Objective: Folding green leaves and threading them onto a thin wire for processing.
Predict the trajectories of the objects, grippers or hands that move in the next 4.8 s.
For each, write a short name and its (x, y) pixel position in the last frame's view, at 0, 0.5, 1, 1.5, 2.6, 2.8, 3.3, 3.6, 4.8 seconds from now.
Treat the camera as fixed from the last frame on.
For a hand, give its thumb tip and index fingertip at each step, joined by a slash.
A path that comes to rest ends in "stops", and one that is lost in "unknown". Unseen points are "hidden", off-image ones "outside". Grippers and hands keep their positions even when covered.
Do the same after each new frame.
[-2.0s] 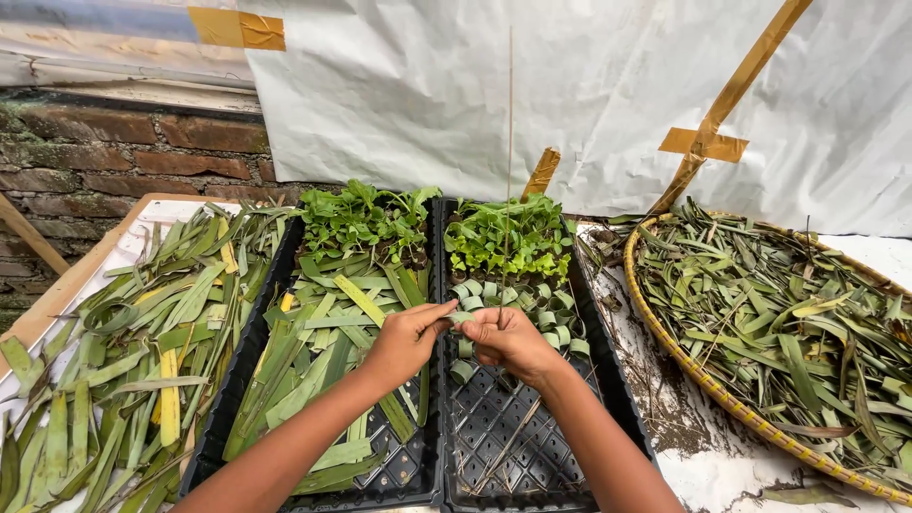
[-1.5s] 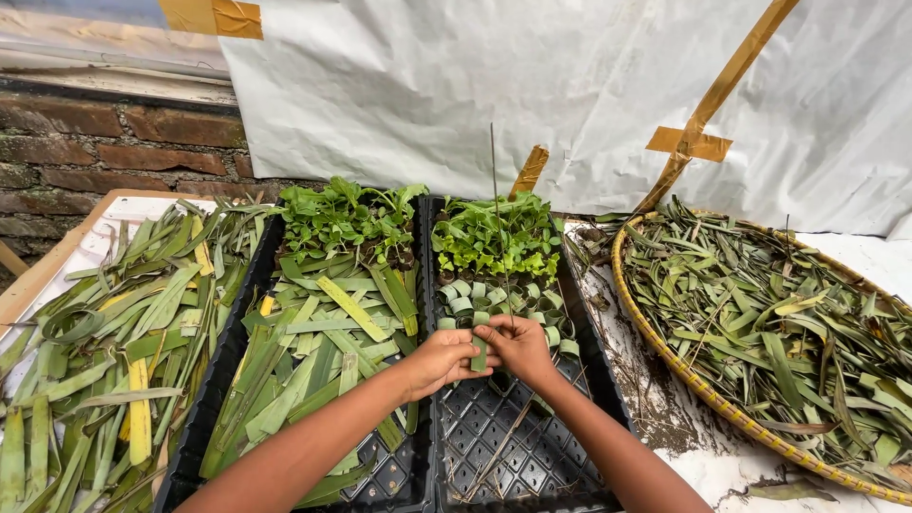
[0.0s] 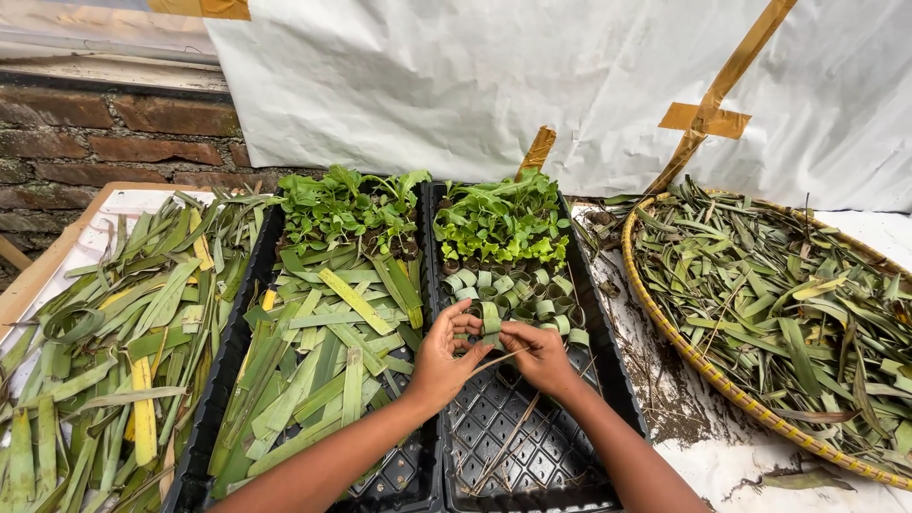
long thin stick: (477, 370) (439, 424) (511, 328) (584, 231) (596, 211) (595, 211) (587, 209) (605, 235) (586, 257)
short green leaf strip: (489, 328) (487, 335) (485, 338) (489, 345) (506, 342) (497, 346) (494, 341) (497, 340) (489, 343)
left hand: (487, 343)/(467, 300) (494, 349)/(463, 297) (492, 350)/(473, 320) (494, 364)/(483, 337) (495, 360)/(493, 323) (499, 365)/(495, 324) (494, 354)/(488, 323) (492, 355)/(466, 303) (491, 351)/(477, 313)
right hand: (495, 335)/(489, 335) (498, 344)/(486, 340) (494, 345)/(494, 337) (496, 342)/(495, 349) (510, 340)/(508, 350) (506, 341)/(502, 347) (506, 336)/(501, 345) (507, 333)/(501, 337) (500, 338)/(499, 346)

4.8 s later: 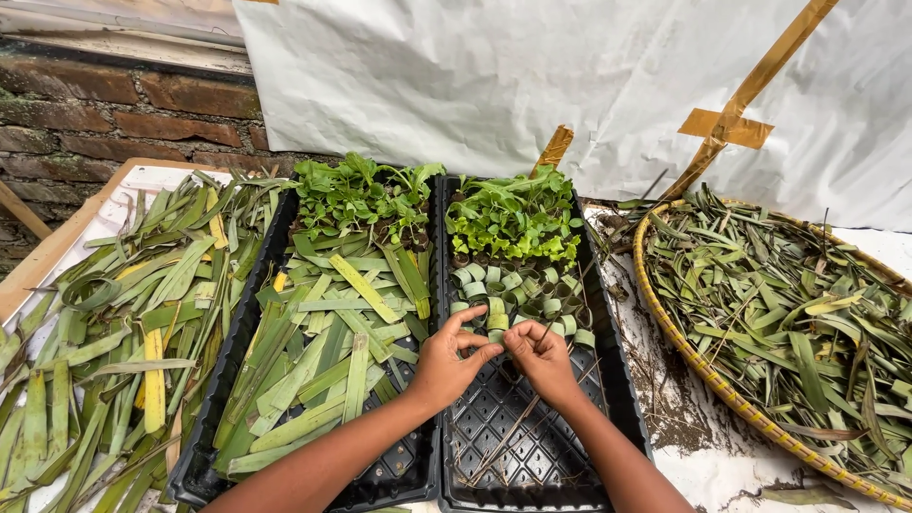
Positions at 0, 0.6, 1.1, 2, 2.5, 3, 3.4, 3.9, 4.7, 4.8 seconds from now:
long thin stick: (598, 256) (630, 395) (641, 397) (647, 382) (631, 348) (635, 417) (628, 337) (411, 216) (513, 282) (536, 309)
short green leaf strip: (496, 336) (491, 330) (487, 330) (486, 335) (482, 334) (485, 334) (488, 332) (454, 281) (418, 267) (437, 271)
left hand: (498, 344)/(485, 306) (488, 336)/(471, 303) (486, 334)/(469, 303) (485, 341)/(473, 330) (489, 343)/(469, 346) (486, 340)/(467, 338) (485, 342)/(463, 342) (452, 300)/(431, 293) (418, 272)/(389, 275) (436, 284)/(408, 286)
right hand: (507, 332)/(505, 341) (510, 334)/(508, 327) (501, 343)/(509, 339) (498, 340)/(506, 340) (496, 334)/(502, 334) (501, 345)/(501, 347) (508, 336)/(516, 334) (510, 370)/(513, 387) (647, 294)/(594, 284) (647, 296)/(588, 281)

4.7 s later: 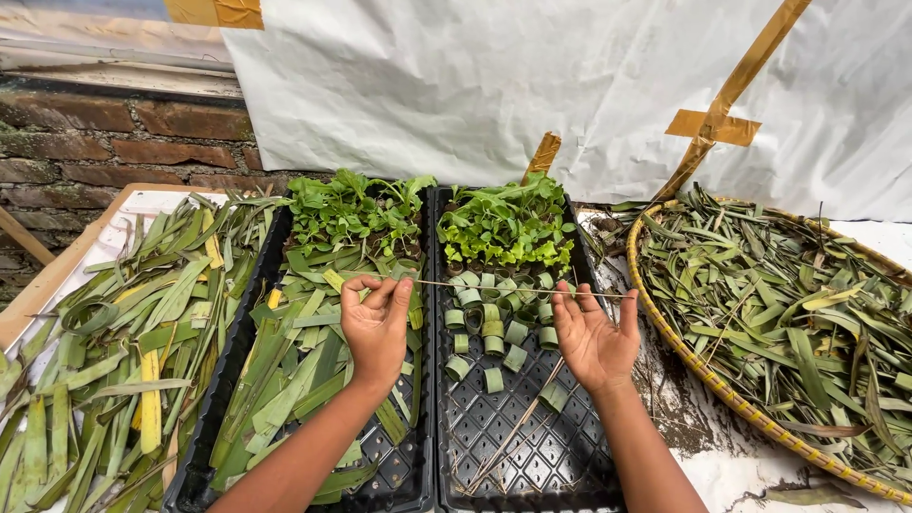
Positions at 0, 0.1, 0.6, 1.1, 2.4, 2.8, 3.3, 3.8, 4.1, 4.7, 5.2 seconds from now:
long thin stick: (499, 289) (523, 315) (617, 376) (631, 321) (649, 374) (643, 336) (627, 416) (617, 422) (574, 435) (652, 365) (652, 361)
short green leaf strip: (405, 278) (424, 282) (492, 314) (498, 313) (502, 329) (500, 327) (498, 329) (499, 330) (498, 332) (498, 326) (498, 324)
left hand: (405, 283)/(377, 287) (423, 294)/(395, 297) (490, 319)/(466, 312) (498, 313)/(476, 307) (500, 328)/(481, 321) (498, 332)/(477, 329) (496, 330)/(474, 330) (497, 333)/(476, 334) (495, 333)/(474, 336) (495, 326)/(469, 310) (494, 325)/(466, 308)
right hand: (636, 296)/(583, 288) (635, 298)/(576, 285) (506, 334)/(497, 322) (517, 326)/(517, 323) (518, 331)/(530, 330) (515, 332)/(530, 334) (509, 331)/(526, 340) (511, 329)/(528, 339) (503, 333)/(517, 349) (513, 322)/(530, 318) (510, 327)/(527, 312)

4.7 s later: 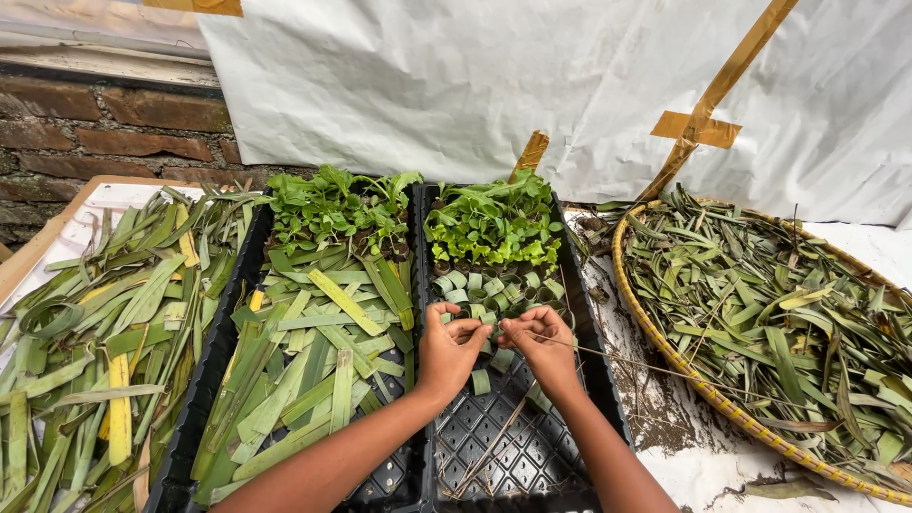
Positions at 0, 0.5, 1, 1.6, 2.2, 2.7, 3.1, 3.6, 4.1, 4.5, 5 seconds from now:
long thin stick: (641, 365) (642, 361) (629, 310) (634, 335) (638, 357) (639, 363) (639, 370) (640, 375) (639, 355) (639, 347) (639, 328)

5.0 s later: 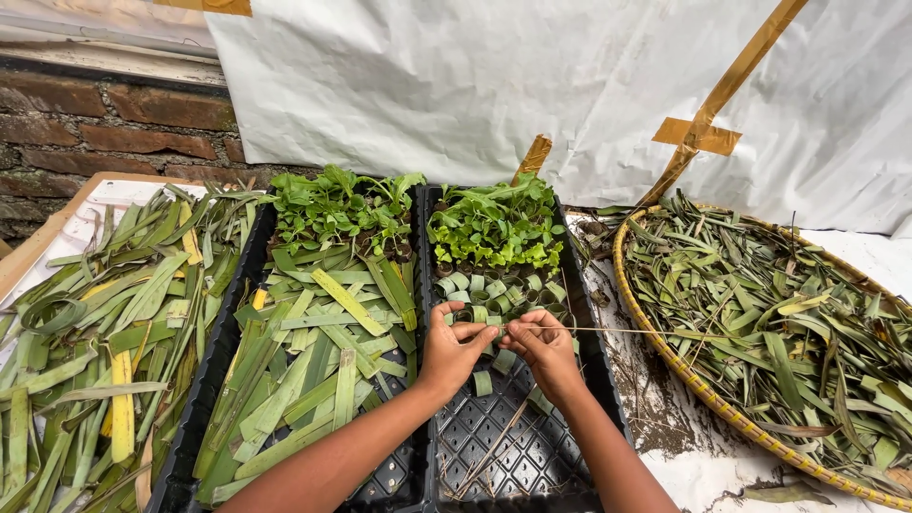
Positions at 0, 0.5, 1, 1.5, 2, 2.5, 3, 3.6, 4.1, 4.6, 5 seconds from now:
long thin stick: (641, 331) (637, 322) (640, 331) (642, 361) (639, 389) (629, 372) (632, 335) (633, 330) (627, 296) (623, 302) (632, 346)
left hand: (497, 329)/(467, 308) (499, 337)/(472, 316) (499, 338)/(471, 322) (497, 338)/(472, 326) (496, 335)/(472, 326) (492, 331)/(472, 323) (503, 333)/(477, 323) (497, 333)/(478, 327) (500, 328)/(473, 325) stops
right hand: (513, 325)/(521, 319) (503, 338)/(521, 326) (503, 344)/(527, 331) (503, 345)/(527, 340) (501, 340)/(526, 342) (499, 331)/(514, 324) (511, 326)/(514, 320) (505, 327)/(510, 321) (509, 315)/(504, 328) (507, 321)/(508, 336) (503, 327)/(509, 337)

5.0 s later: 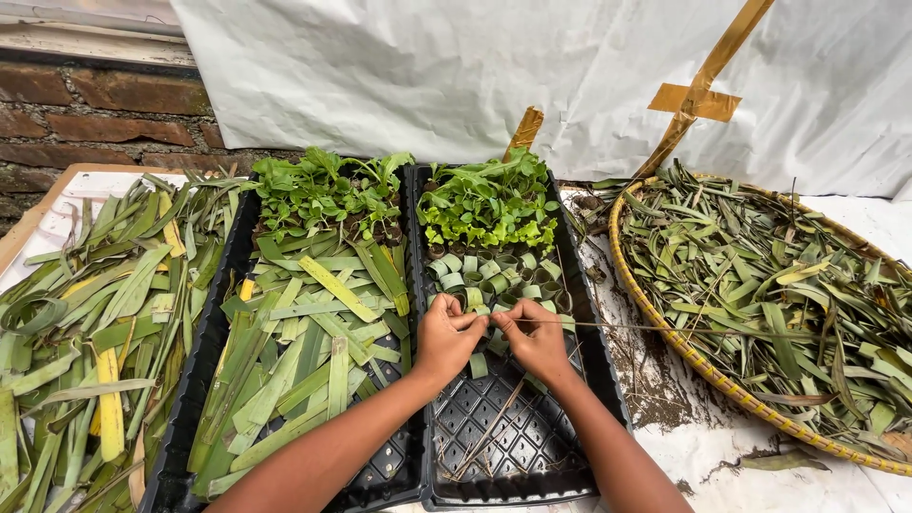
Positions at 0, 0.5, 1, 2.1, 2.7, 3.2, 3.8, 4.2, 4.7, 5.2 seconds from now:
long thin stick: (627, 326) (591, 385) (595, 209) (498, 200) (491, 202) (483, 203) (478, 205) (475, 208) (469, 212) (477, 207)
yellow-green leaf strip: (392, 279) (392, 279) (392, 279) (388, 270) (387, 274) (378, 270) (384, 255) (389, 262) (364, 247) (395, 263)
dark green leaf strip: (375, 272) (375, 272) (375, 272) (369, 269) (376, 268) (377, 270) (381, 252) (353, 236) (341, 234) hidden
left hand: (487, 320)/(463, 318) (483, 323)/(466, 327) (481, 314)/(474, 311) (419, 298)/(403, 292) (376, 332)/(378, 288) (383, 306)/(382, 288) (378, 294)/(354, 262) (382, 274)/(374, 261) (362, 262)/(334, 259) (387, 279)/(385, 266)
right hand: (495, 312)/(502, 321) (492, 316)/(497, 326) (531, 295)/(509, 303) (529, 293)/(518, 286) (526, 294)/(512, 294) (523, 297)/(507, 297) (518, 297)/(506, 298) (518, 297)/(504, 298) (514, 299)/(502, 302) (515, 302)/(518, 287)

